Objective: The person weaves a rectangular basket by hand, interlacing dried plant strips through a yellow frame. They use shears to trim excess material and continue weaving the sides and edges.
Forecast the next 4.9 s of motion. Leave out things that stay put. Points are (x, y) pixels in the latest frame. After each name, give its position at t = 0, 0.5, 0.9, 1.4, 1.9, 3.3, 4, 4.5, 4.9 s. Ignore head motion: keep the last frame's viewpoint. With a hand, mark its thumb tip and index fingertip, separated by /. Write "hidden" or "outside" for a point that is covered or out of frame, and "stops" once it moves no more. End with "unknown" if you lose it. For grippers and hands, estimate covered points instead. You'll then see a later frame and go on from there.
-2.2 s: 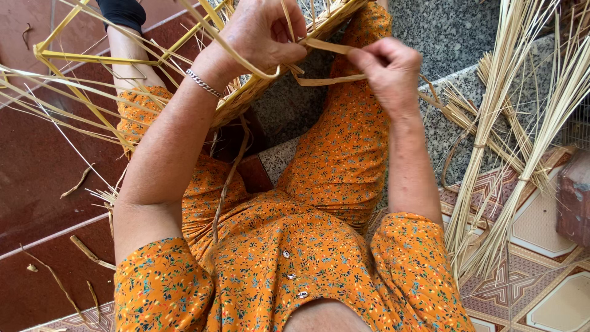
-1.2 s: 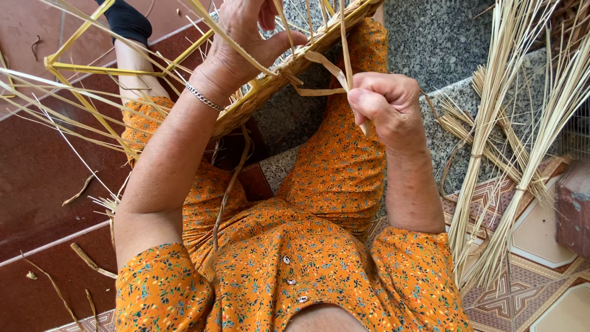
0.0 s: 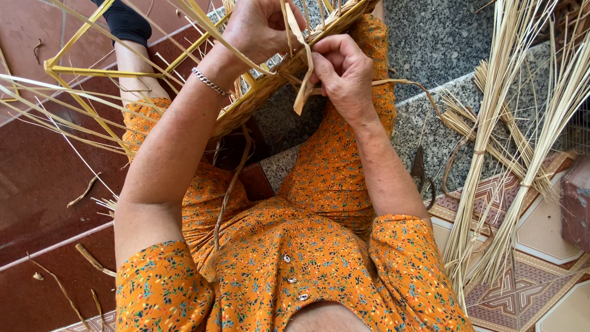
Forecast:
flat dried plant strip: (306, 74) (299, 72) (355, 70) (349, 72) (345, 55) (328, 63) (309, 59) (296, 59) (277, 64)
left hand: (306, 39)/(301, 28) (309, 37)/(305, 22) (307, 40)/(308, 35) (310, 40)/(312, 36) (306, 31)/(314, 30) (306, 9)/(307, 6) (313, 31)/(306, 24) (316, 32)/(314, 24) (312, 26)/(312, 22)
right hand: (313, 55)/(315, 53) (317, 53)/(322, 57) (435, 101)/(434, 106) (370, 74)/(371, 59) (345, 54)/(349, 54) (364, 30)/(341, 55) (319, 42)/(329, 42) (312, 46)/(320, 42) (332, 50)/(332, 56)

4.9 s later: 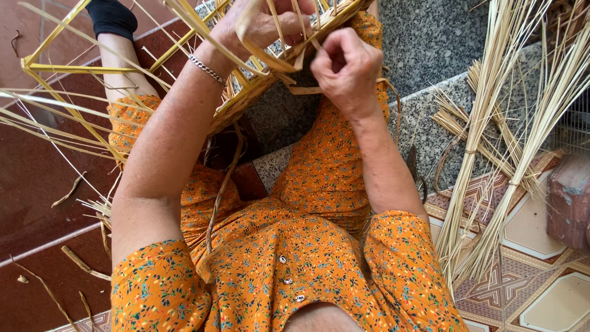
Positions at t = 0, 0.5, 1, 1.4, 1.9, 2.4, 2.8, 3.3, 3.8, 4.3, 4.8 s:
woven basket with yellow frame: (241, 81) (242, 82) (240, 81) (242, 85) (239, 81) (244, 82) (249, 83) (251, 76) (249, 76) stops
flat dried plant strip: (272, 60) (363, 66) (349, 51) (339, 41) (410, 77) (333, 72) (317, 38) (290, 41) (308, 24) (298, 27) (375, 63)
left hand: (308, 22)/(308, 18) (300, 33)/(314, 24) (306, 30)/(306, 25) (298, 19)/(299, 25) (302, 19)/(312, 13) (306, 33)/outside (310, 6)/outside (318, 11)/(311, 3) (325, 18)/(317, 10) (322, 11)/(318, 11) (310, 33)/(319, 28)
right hand: (328, 46)/(328, 53) (419, 104)/(421, 108) (350, 57)/(353, 46) (339, 39)/(344, 43) (414, 91)/(407, 73) (353, 115)/(369, 126) (333, 44)/(331, 70) (326, 33)/(336, 32) (320, 30)/(328, 30) (330, 33)/(335, 42) (436, 97)/(437, 89)

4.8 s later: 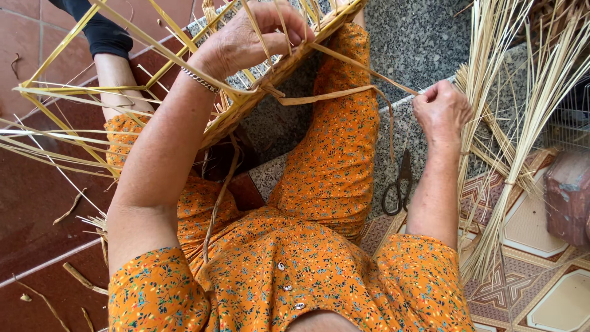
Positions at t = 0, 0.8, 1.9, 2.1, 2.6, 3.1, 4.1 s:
flat dried plant strip: (364, 68) (333, 57) (328, 61) (334, 56) (325, 46) (322, 51) (352, 59)
left hand: (296, 44)/(303, 38) (301, 26)/(301, 26) (299, 30)/(281, 10) (298, 12)/(298, 11) (305, 31)/(301, 21) (311, 25)/(304, 21) (299, 35)/(312, 24)
right hand: (425, 98)/(425, 91) (334, 53)/(342, 56) (334, 71)/(345, 101) (351, 34)/(340, 73) (312, 38)/(320, 36) (307, 40)/(316, 40) (400, 90)/(399, 90)

